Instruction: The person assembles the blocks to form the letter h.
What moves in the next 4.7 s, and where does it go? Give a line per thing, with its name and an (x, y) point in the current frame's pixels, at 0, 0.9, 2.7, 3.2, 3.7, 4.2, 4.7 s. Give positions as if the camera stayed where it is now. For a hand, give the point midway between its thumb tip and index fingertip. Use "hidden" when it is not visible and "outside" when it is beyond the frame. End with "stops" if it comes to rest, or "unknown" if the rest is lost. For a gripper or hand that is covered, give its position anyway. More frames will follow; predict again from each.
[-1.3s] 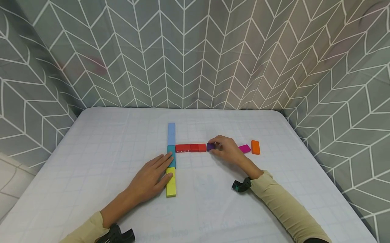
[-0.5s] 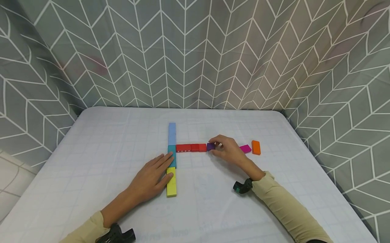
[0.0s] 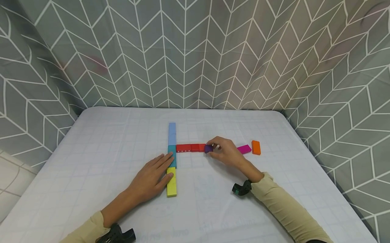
small purple block: (208, 148) (205, 152) (203, 155) stops
right hand: (207, 151) (203, 155) (203, 152) (211, 146) (224, 143) (232, 145) (240, 148)

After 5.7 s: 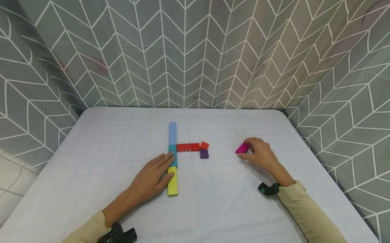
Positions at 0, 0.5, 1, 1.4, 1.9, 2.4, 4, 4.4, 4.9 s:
magenta rectangular block: (243, 148) (240, 147) (234, 148) (227, 151) (219, 155) (211, 162) (206, 166) stops
right hand: (242, 150) (239, 149) (233, 151) (226, 154) (218, 159) (209, 165) (204, 170) (205, 169) (218, 159)

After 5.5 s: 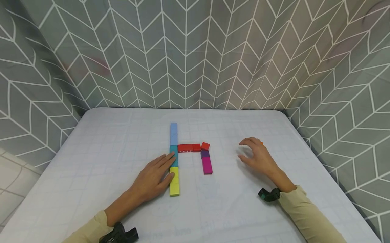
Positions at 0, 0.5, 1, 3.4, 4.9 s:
orange rectangular block: (259, 148) (259, 148) (259, 148) (224, 166) (212, 182)
right hand: (240, 152) (250, 150) (257, 149) (223, 171) (208, 187)

